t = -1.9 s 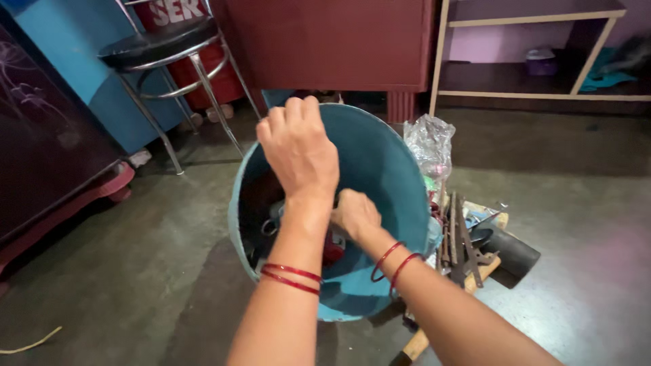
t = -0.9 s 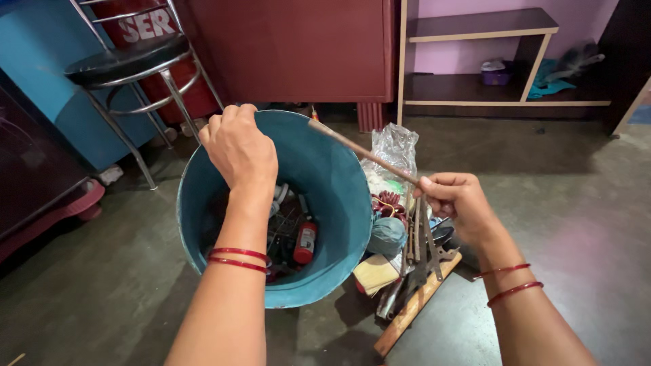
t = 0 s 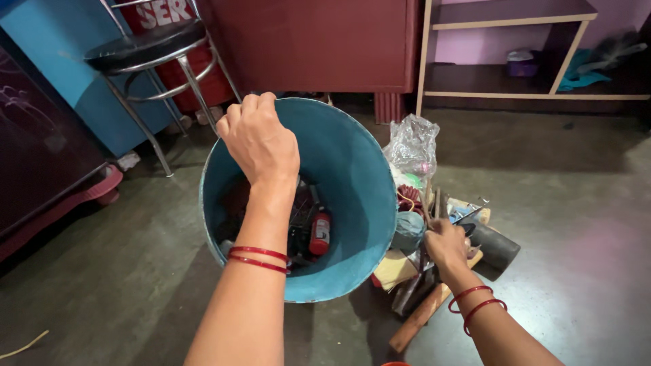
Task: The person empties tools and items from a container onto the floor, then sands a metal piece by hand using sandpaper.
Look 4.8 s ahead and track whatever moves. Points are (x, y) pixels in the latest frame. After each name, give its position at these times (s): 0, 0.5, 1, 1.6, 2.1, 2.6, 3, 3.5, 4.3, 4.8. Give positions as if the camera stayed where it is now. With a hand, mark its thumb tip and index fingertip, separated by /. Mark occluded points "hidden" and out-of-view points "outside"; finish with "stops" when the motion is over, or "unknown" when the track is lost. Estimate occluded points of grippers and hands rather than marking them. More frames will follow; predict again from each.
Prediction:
large blue bucket: (299, 200) (276, 206) (293, 209) (294, 207) (290, 202) (288, 205) (287, 206) (289, 207) (288, 210) (289, 217)
long flat saw blade: hidden hidden hidden hidden (272, 198) (352, 155) (600, 117) (436, 221) (429, 220) (424, 219)
left hand: (266, 118)/(271, 101) (233, 120)/(247, 102) (249, 124)/(263, 108) (250, 121)/(261, 108) (243, 121)/(252, 102) (245, 123)/(255, 102) (248, 122)/(258, 104) (253, 119)/(262, 104) (244, 123)/(255, 107) (236, 129)/(250, 115)
right hand: (431, 234)/(434, 224) (343, 170)/(331, 153) (255, 278)/(257, 271) (248, 266)/(247, 254) (287, 189)/(281, 190) (475, 83)/(417, 112) outside/(618, 120) (448, 207)/(439, 196) (374, 175)/(362, 164) (272, 214)/(283, 195)

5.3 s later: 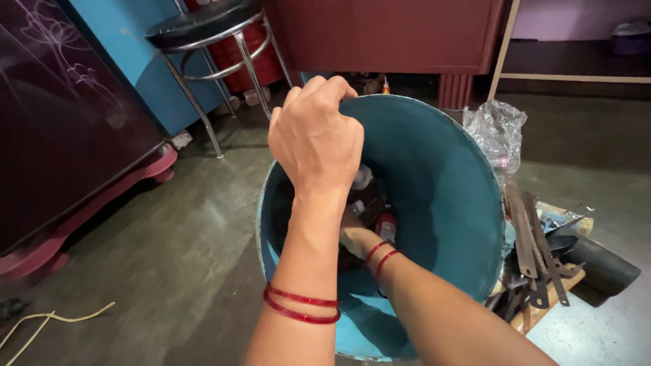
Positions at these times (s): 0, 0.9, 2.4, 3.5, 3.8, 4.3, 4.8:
thin metal spoke: hidden hidden (561, 225) (542, 237) stops
left hand: (333, 114)/(347, 102) (325, 109)/(337, 96) (328, 105)/(341, 92) (322, 105)/(336, 95) (325, 108)/(338, 99) (328, 108)/(340, 103) (329, 97)/(339, 95)
right hand: (313, 220)/(314, 206) (337, 176)/(331, 166) (560, 214)/(548, 211) (321, 216)/(324, 205) (318, 251)/(317, 224) (318, 241)/(321, 220) (321, 229)/(323, 215)

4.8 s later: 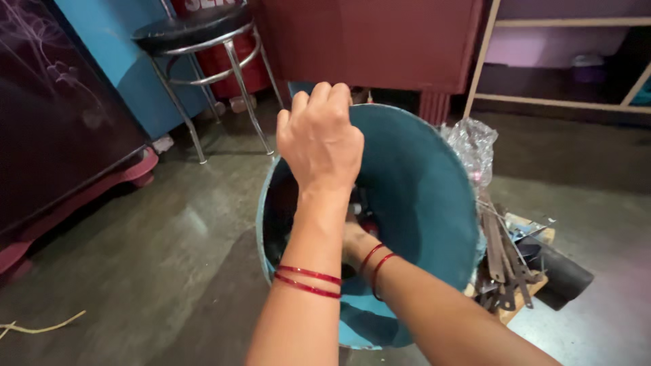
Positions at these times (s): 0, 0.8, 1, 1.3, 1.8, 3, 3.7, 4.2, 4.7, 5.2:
wrench and white tube: hidden (479, 188) (549, 194) (510, 243) (489, 244) (508, 250) stops
black-handled flat tool: hidden hidden hidden hidden hidden hidden hidden (430, 204) (576, 179) (498, 214)
right hand: (313, 235)/(314, 221) (456, 137)/(446, 143) (548, 140)/(529, 163) (509, 197)/(506, 216) (481, 231)/(510, 207) (328, 254)/(326, 238) (340, 220)/(339, 206) (453, 196)/(436, 182) (620, 178)/(617, 161) (510, 228)/(509, 211)

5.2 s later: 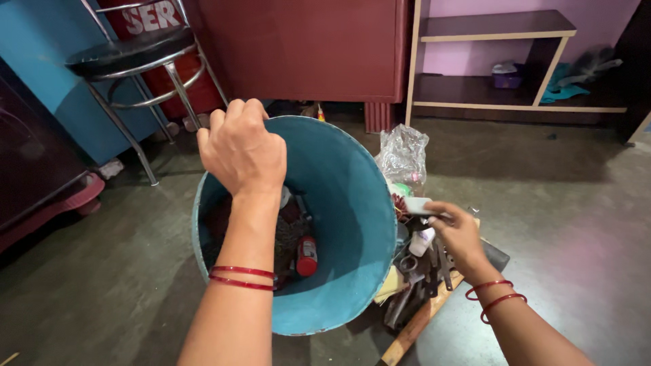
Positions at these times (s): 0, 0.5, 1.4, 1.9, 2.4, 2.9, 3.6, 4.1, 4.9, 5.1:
large blue bucket: (295, 225) (295, 225) (289, 230) (291, 232) (288, 226) (294, 223) (283, 230) (287, 231) (285, 235) (288, 237)
red and white bottle: (306, 255) (306, 255) (308, 240) (310, 230) (444, 165) (462, 218) (452, 228) stops
right hand: (434, 220)/(432, 205) (383, 179)/(379, 176) (297, 267)/(296, 252) (309, 225)/(310, 210) (458, 150)/(453, 145) (461, 228)/(466, 216) (327, 183)/(315, 179) (287, 276)/(291, 272) (293, 266)/(295, 260) (294, 260)/(295, 253)

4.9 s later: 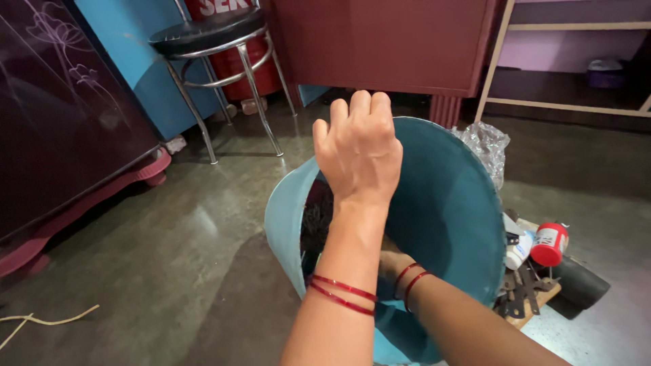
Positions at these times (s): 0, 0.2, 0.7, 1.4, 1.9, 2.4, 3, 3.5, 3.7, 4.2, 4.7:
red lanyard: hidden hidden (417, 234) (496, 195) hidden outside (632, 233) (532, 301) (551, 306) stops
small metal clamp: hidden hidden hidden hidden (468, 272) (525, 260) (465, 276) (465, 276) (465, 276) (466, 274) (536, 208)
left hand: (366, 119)/(376, 121) (371, 118)/(381, 122) (352, 112)/(361, 111) (360, 109)/(370, 110) (358, 111)/(368, 111) (364, 112)/(373, 111) (367, 115)/(377, 115) (369, 110)/(380, 109) (369, 111)/(380, 111) (370, 114)/(379, 112) (364, 114)/(372, 114)
right hand: (357, 264)/(359, 258) (360, 258)/(361, 251) (412, 214)/(402, 206) (444, 147)/(439, 140) outside outside (631, 144)/(606, 129) (514, 242)/(508, 222) (513, 210)/(510, 199) (485, 293)/(462, 271) (556, 195)/(531, 190)

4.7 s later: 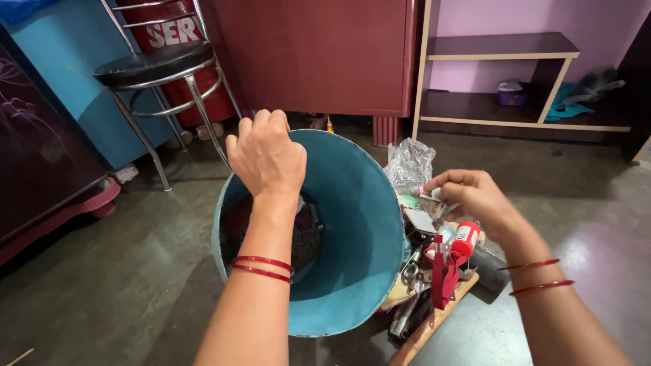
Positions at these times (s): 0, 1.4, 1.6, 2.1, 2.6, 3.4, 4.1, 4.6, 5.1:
large blue bucket: (309, 232) (305, 233) (308, 234) (304, 233) (302, 232) (300, 232) (298, 231) (295, 233) (298, 216)
chrome ladder-shaped bracket: hidden hidden hidden hidden (331, 213) (416, 235) (412, 248) stops
left hand: (275, 134)/(282, 134) (269, 138)/(277, 137) (268, 139)/(277, 137) (311, 124)/(292, 129) (295, 121)/(281, 131) (297, 120)/(283, 132) (291, 120)/(277, 130) stops
right hand: (442, 192)/(427, 190) (267, 293)/(269, 282) (266, 283)/(272, 272) (268, 238)/(285, 239) (329, 179)/(323, 178) (436, 222)/(434, 221) (420, 192)/(420, 182) (295, 204)/(293, 186) (296, 219)/(296, 204)

